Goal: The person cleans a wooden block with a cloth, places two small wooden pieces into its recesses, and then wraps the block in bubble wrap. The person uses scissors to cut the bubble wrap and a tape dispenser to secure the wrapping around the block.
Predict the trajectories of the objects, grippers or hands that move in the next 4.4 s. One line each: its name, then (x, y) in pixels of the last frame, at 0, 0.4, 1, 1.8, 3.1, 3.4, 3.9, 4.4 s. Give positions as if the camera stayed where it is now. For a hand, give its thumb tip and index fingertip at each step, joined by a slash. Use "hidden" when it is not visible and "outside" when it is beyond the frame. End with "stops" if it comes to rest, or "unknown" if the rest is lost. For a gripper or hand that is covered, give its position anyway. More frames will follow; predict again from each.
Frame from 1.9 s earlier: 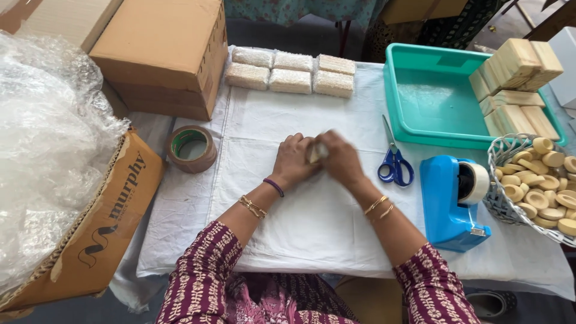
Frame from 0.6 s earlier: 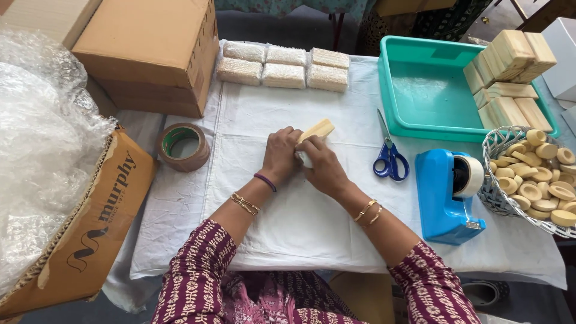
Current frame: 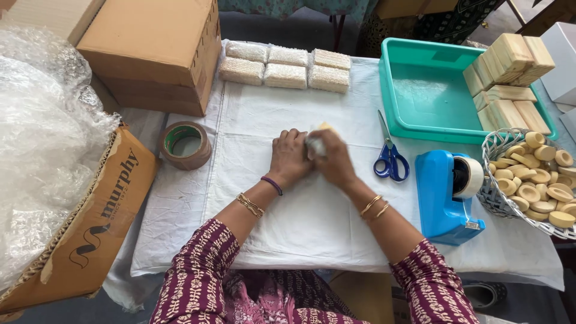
wooden block with two recesses and swivel lid: (319, 138) (312, 144) (327, 140) (329, 135) (323, 137) (330, 128) (310, 124) (314, 152)
small white cloth: (315, 146) (326, 139) (346, 125) (346, 133) (329, 132) (339, 148) (306, 142) (320, 136)
left hand: (316, 158)/(307, 138) (319, 157)/(306, 137) (317, 138)/(325, 126) (323, 140)/(325, 123) (317, 140)/(319, 125) (320, 140)/(321, 117) (294, 128)/(301, 117) (307, 136)/(321, 144)
right hand: (318, 143)/(320, 132) (325, 144)/(323, 134) (328, 136)/(339, 126) (333, 140)/(344, 122) (336, 144)/(333, 129) (346, 134)/(340, 126) (316, 155)/(312, 144) (332, 139)/(331, 125)

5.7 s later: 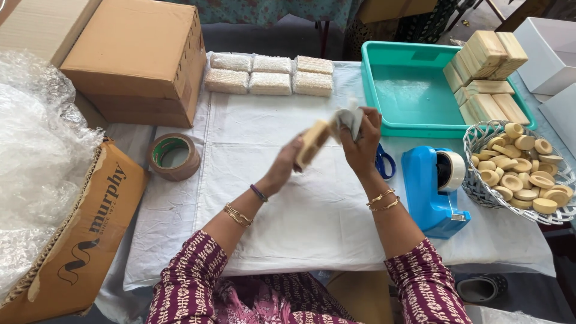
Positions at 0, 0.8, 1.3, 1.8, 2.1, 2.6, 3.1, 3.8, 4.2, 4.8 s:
wooden block with two recesses and swivel lid: (312, 144) (316, 146) (306, 159) (308, 166) (303, 167) stops
small white cloth: (349, 120) (419, 90) (401, 109) stops
left hand: (300, 140)/(310, 131) (299, 139)/(316, 132) (293, 143)/(298, 161) (305, 186)/(303, 152) (305, 184)/(302, 153) (303, 183)/(300, 152) (302, 181)/(299, 150) (297, 142)/(309, 143) (298, 156)/(300, 142) (309, 160)/(307, 136)
right hand: (339, 125)/(341, 121) (384, 99)/(428, 84) (340, 159)/(329, 123) (351, 158)/(351, 124) (486, 140)/(503, 131) (472, 159)/(508, 152) (477, 160)/(492, 157) (304, 159)/(304, 145) (313, 162)/(312, 155) (303, 169)/(300, 152)

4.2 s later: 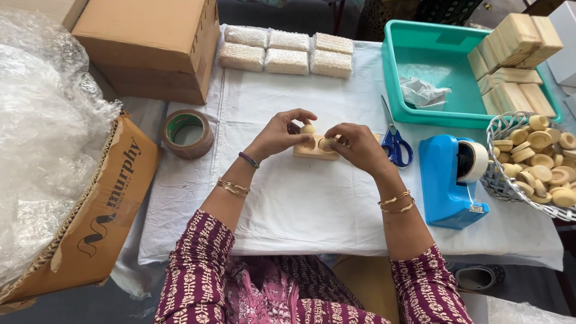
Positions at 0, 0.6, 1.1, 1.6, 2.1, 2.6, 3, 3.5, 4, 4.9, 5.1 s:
left hand: (313, 137)/(315, 122) (325, 141)/(323, 117) (326, 134)/(326, 122) (323, 134)/(324, 125) (316, 135)/(313, 124) (317, 156)/(319, 130) (311, 165)/(319, 128) (310, 163)/(317, 119) (310, 166)/(317, 131) (312, 171)/(317, 126) (310, 162)/(313, 133)
right hand: (328, 144)/(327, 137) (319, 150)/(316, 132) (532, 143)/(530, 132) (502, 144)/(512, 142) (512, 150)/(520, 146) (504, 152)/(509, 143) (518, 142)/(522, 139) (319, 136)/(315, 128) (330, 137)/(328, 127) (321, 161)/(324, 146) (326, 160)/(326, 133)

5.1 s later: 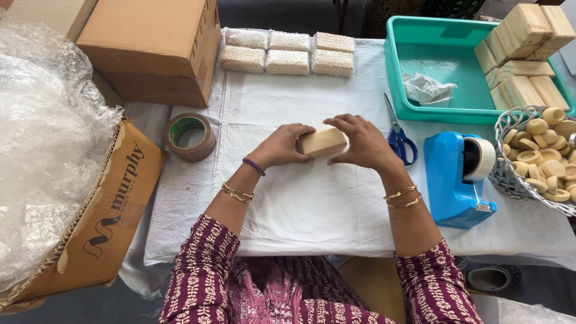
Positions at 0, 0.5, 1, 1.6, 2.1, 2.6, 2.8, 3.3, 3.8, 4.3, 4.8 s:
wooden block with two recesses and swivel lid: (321, 142) (320, 147) (314, 147) (312, 151) (326, 155) stops
clear bubble wrap sheet: hidden hidden hidden hidden (45, 90) (316, 121) (333, 136) (296, 137) (278, 92) (340, 104) (254, 88)
clear bubble wrap sheet: hidden hidden hidden hidden hidden (318, 88) (342, 106) (449, 66) (448, 75) (491, 75) (478, 87)
left hand: (312, 161)/(315, 132) (310, 159)/(313, 133) (304, 154)/(302, 115) (79, 50)/outside outside (339, 162)/(340, 133) (301, 160)/(293, 110) (264, 125)/(252, 119) (193, 78)/(178, 64) (300, 116)/(298, 89) (147, 57)/(153, 52)
right hand: (328, 159)/(328, 132) (323, 166)/(329, 133) (307, 175)/(311, 120) (304, 157)/(300, 131) (306, 153)/(304, 128) (345, 118)/(338, 108) (372, 99)/(361, 98) (443, 92)/(433, 89) (478, 103)/(473, 89) (492, 106)/(487, 89) (509, 112)/(502, 97)

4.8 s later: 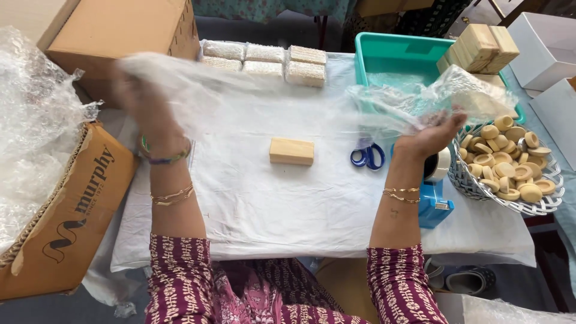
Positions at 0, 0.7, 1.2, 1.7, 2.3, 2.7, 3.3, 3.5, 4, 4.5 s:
clear bubble wrap sheet: (225, 95) (229, 178) (229, 178) (255, 117) (303, 113) (302, 92) (303, 116) (304, 113) (324, 105) (320, 131)
clear bubble wrap sheet: (441, 97) (395, 67) (216, 60) outside hidden hidden hidden hidden hidden hidden
left hand: (125, 65)/(131, 61) (293, 155)/(281, 123) (184, 85)/(178, 75) (31, 129)/(6, 152) (245, 120)/(231, 93) (284, 100)/(283, 94) (270, 111)/(285, 103) (284, 117)/(286, 116) (223, 81)/(224, 95) (290, 124)/(287, 119)
right hand: (469, 119)/(463, 107) (402, 95)/(393, 69) (254, 174)/(255, 132) (282, 136)/(281, 129) (332, 116)/(328, 108) (338, 122)/(327, 103) (344, 117)/(345, 109) (337, 120)/(348, 104) (379, 101)/(372, 96) (378, 102)/(364, 100)

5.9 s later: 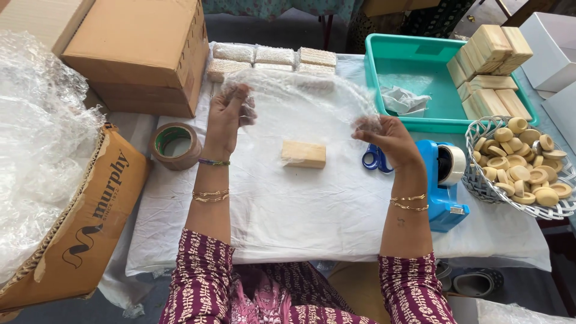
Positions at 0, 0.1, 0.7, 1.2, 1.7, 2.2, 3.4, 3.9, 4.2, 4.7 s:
clear bubble wrap sheet: (304, 106) (301, 106) (317, 109) (322, 89) (318, 149) (325, 149) (320, 144) (321, 151) stops
left hand: (247, 90)/(254, 94) (239, 85)/(245, 92) (251, 93)/(257, 91) (278, 123)/(267, 72) (313, 162)/(316, 162) (319, 138)/(310, 136) (309, 127)/(297, 132) (308, 127)/(308, 121) (314, 133)/(314, 129) (318, 148)/(314, 128)
right hand: (361, 128)/(363, 113) (360, 124)/(358, 122) (383, 111)/(368, 112) (397, 105)/(409, 83) (318, 139)/(317, 126) (329, 129)/(328, 130) (319, 150)/(324, 152) (322, 127)/(318, 128) (320, 128)/(317, 135) (322, 124)/(320, 136)

